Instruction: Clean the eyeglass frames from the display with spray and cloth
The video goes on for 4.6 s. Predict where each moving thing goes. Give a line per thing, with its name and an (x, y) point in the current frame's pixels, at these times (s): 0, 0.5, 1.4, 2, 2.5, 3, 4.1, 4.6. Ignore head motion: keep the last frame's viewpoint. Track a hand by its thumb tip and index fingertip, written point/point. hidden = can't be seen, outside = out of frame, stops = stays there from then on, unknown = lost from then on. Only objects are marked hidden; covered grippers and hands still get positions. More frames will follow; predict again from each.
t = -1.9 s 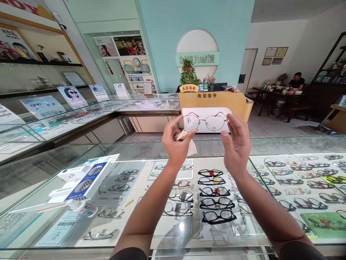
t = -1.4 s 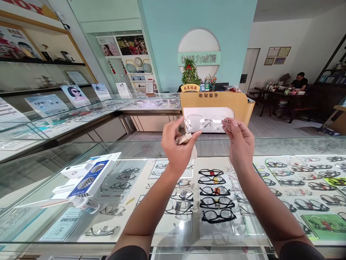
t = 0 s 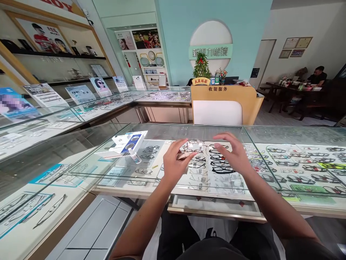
thin metal round eyeglasses: (195, 147) (194, 150) (197, 145) (203, 145) (203, 141) (199, 143) (195, 143) (195, 143)
beige cleaning cloth: (183, 158) (182, 168) (164, 155) stops
left hand: (196, 153)/(188, 141) (195, 158)/(190, 145) (185, 148)/(185, 149) (207, 151)/(206, 152) (201, 142)/(201, 145) (195, 143)/(196, 144) (204, 172)/(201, 175) (197, 184)/(195, 186)
right hand: (214, 145)/(212, 142) (202, 152)/(202, 156) (206, 148)/(204, 150) (206, 151)/(204, 151) (210, 149)/(205, 145) (225, 149)/(220, 143) (204, 175)/(199, 178) (197, 188)/(195, 191)

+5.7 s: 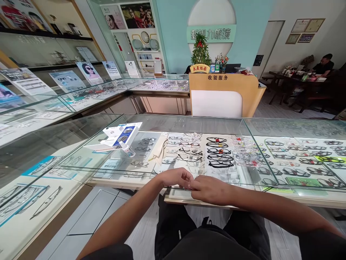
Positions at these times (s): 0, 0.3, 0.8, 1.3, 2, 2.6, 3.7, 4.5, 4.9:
left hand: (192, 191)/(191, 189) (188, 198)/(190, 193) (190, 197)/(192, 193) (196, 191)/(193, 189) (195, 193)/(194, 190) (194, 201)/(193, 200) (194, 200)/(192, 198) (194, 189)/(196, 190) (201, 178)/(199, 178)
right hand: (192, 193)/(187, 193) (191, 200)/(192, 201) (194, 201)/(198, 203) (197, 195)/(194, 196) (198, 198)/(203, 200) (198, 204)/(201, 207) (196, 203)/(201, 205) (200, 191)/(201, 195) (206, 184)/(207, 190)

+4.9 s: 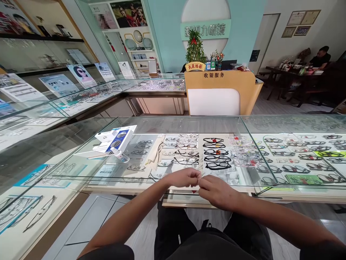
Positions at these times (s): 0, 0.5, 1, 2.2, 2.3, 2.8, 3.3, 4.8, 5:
thin metal round eyeglasses: (187, 136) (189, 135) (188, 127) (212, 97) (211, 97) (206, 103) (203, 99) (197, 96) (204, 99)
left hand: (197, 184)/(195, 184) (188, 136)/(188, 136) (186, 128)/(185, 130) (212, 101)/(209, 105) (211, 101)/(208, 105) (206, 108)/(201, 113) (204, 102)/(199, 108) (200, 97)/(197, 103) (204, 103)/(201, 108)
right hand: (202, 190)/(203, 196) (221, 176)/(225, 183) (230, 160)/(236, 168) (213, 106)/(213, 106) (215, 105)/(215, 106) (233, 96)/(231, 97) (218, 105)/(215, 106) (219, 115)/(221, 118) (212, 115)/(214, 113)

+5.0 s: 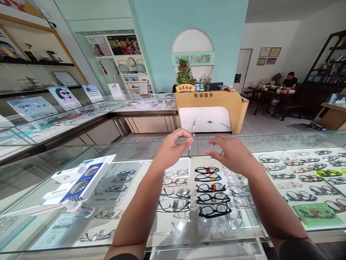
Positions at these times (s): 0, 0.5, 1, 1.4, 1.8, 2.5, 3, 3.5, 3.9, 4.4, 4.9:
thin metal round eyeglasses: (194, 134) (202, 135) (203, 138) (200, 144) (202, 144) (189, 158) (163, 216) (228, 220) (231, 220) (219, 225) (218, 237)
small spray bottle: (81, 208) (81, 208) (81, 208) (81, 208) (81, 208) (81, 208) (81, 208) (80, 212) (88, 201) (170, 215) (174, 217)
left hand: (194, 139)/(191, 143) (198, 137)/(199, 138) (203, 142)/(202, 144) (202, 153)/(200, 153) (203, 155)/(200, 153) (194, 173)/(190, 168) (166, 238)/(170, 227) (51, 222)/(62, 218) (96, 200)/(91, 203) (157, 226)/(172, 230) (153, 205)/(175, 241)
right hand: (205, 151)/(207, 146) (198, 146)/(194, 143) (201, 153)/(198, 150) (201, 163)/(196, 159) (204, 164)/(196, 161) (193, 183)/(189, 179) outside/(157, 259) (228, 243)/(221, 228) (231, 232)/(225, 226) (216, 238)/(208, 235) (216, 248)/(208, 246)

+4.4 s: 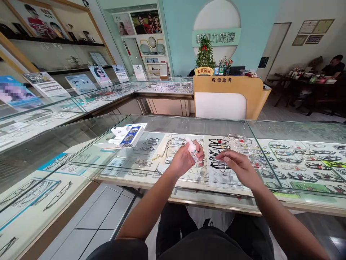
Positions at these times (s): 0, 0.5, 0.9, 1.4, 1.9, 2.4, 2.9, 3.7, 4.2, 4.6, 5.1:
thin metal round eyeglasses: (226, 154) (225, 158) (220, 158) (215, 161) (216, 152) (217, 153) (218, 152) (221, 154) (219, 154) (221, 157) (221, 158)
beige cleaning cloth: (163, 147) (163, 147) (163, 147) (163, 147) (163, 147) (163, 147) (163, 147) (163, 147) (163, 147) (166, 145) (181, 137)
small spray bottle: (194, 151) (196, 151) (195, 149) (204, 152) (205, 156) (184, 148) (162, 149) (135, 151) stops
left hand: (191, 142)/(197, 152) (189, 133)/(199, 155) (191, 133)/(197, 155) (208, 143)/(203, 159) (208, 150)/(200, 166) (182, 140)/(188, 154) unknown
right hand: (223, 157)/(217, 160) (223, 160)/(217, 163) (219, 158)/(213, 163) (214, 157)/(208, 163) (218, 149)/(212, 153) (219, 147)/(212, 152) (220, 148)/(214, 152) (222, 143)/(218, 150) (219, 143)/(213, 148) (221, 147)/(216, 151) (219, 149)/(215, 155)

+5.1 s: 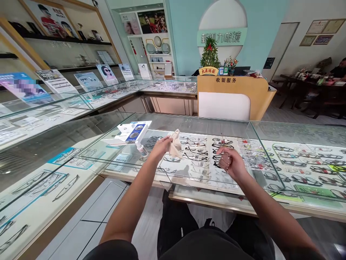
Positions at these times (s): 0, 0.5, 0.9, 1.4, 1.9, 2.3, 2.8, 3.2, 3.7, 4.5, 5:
thin metal round eyeglasses: (225, 157) (236, 114) (233, 102) (227, 107) (221, 111) stops
beige cleaning cloth: (185, 134) (212, 118) (219, 106) (216, 105) (209, 107) (214, 101) (219, 105) (218, 108) (221, 104) (220, 110) (219, 109)
right hand: (223, 148)/(219, 153) (235, 115)/(228, 120) (234, 102)/(228, 108) (227, 108)/(221, 114) (220, 112)/(214, 118) (219, 110)/(214, 117) (220, 110)/(216, 117) (221, 111)/(217, 119) (221, 111)/(215, 120) (227, 112)/(231, 104) (229, 111)/(226, 109)

